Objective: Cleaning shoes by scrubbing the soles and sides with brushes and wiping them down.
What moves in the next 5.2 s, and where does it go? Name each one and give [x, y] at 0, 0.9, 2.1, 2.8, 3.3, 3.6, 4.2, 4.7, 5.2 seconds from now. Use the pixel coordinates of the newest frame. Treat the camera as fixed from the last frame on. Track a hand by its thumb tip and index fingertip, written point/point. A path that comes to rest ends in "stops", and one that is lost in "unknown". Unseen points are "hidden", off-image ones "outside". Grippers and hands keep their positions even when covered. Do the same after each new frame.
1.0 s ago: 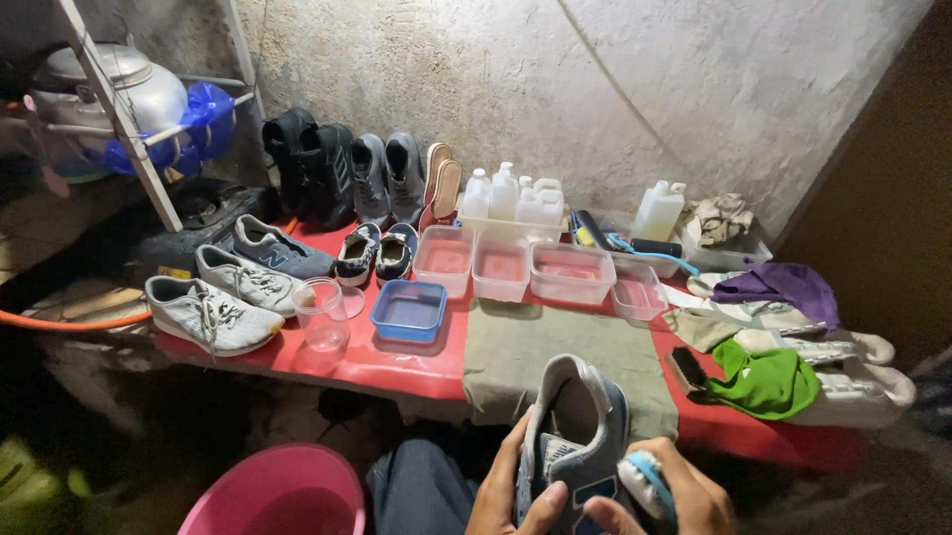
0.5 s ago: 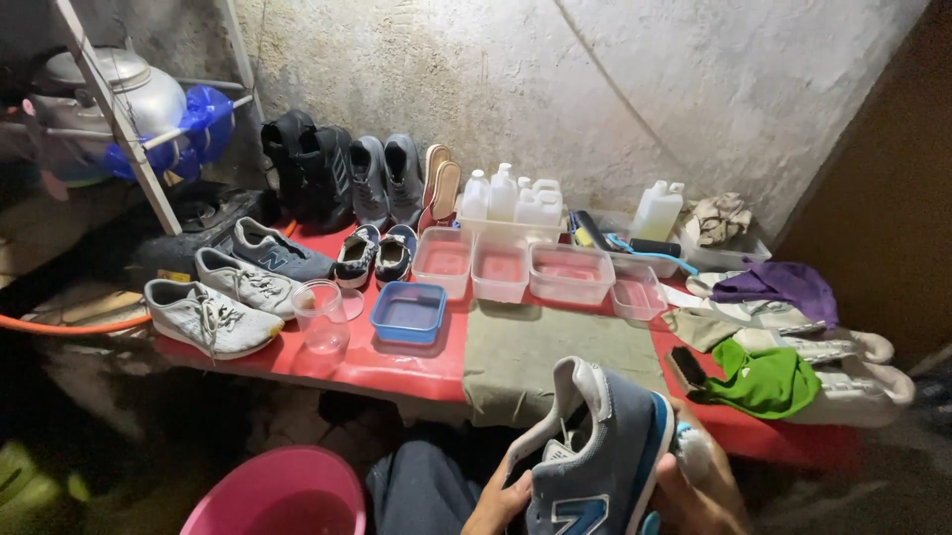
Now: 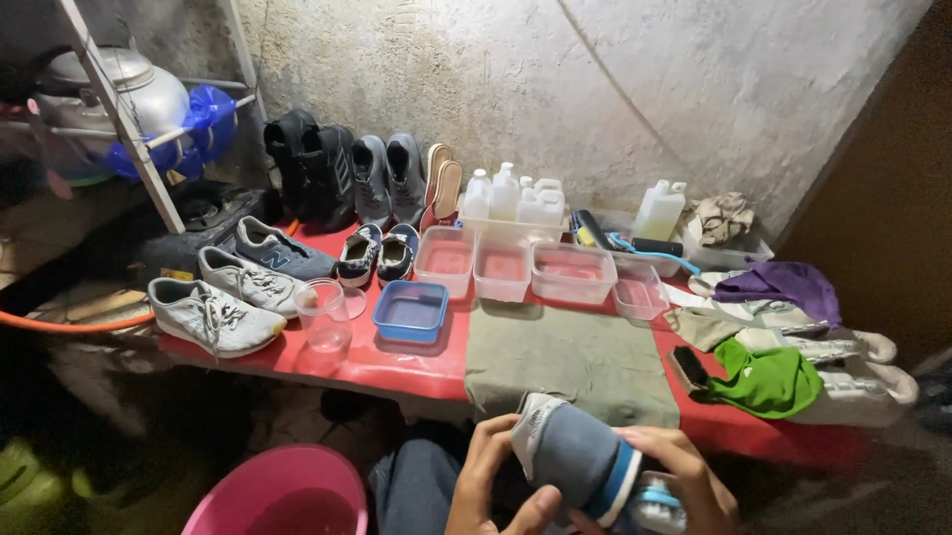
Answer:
gray-blue New Balance sneaker: [574, 464] [532, 466] [515, 473] [519, 484] [541, 492] [543, 492] [544, 498] [529, 500] [546, 491]
light blue long-handled scrub brush: [659, 505] [599, 502] [690, 470] [669, 478] [718, 470] [716, 470] [712, 475] [656, 486] [711, 478]
left hand: [551, 487]/[545, 436] [525, 487]/[491, 411] [543, 496]/[560, 459] [550, 502]/[571, 470] [542, 489]/[559, 450] [545, 507]/[546, 442] [543, 498]/[554, 442] [556, 492]/[567, 449] [543, 496]/[560, 465]
right hand: [569, 497]/[630, 433] [561, 499]/[569, 447] [594, 490]/[589, 452] [581, 497]/[563, 461] [596, 484]/[590, 444] [596, 488]/[590, 444] [588, 493]/[586, 444] [582, 522]/[564, 491] [602, 499]/[592, 451]

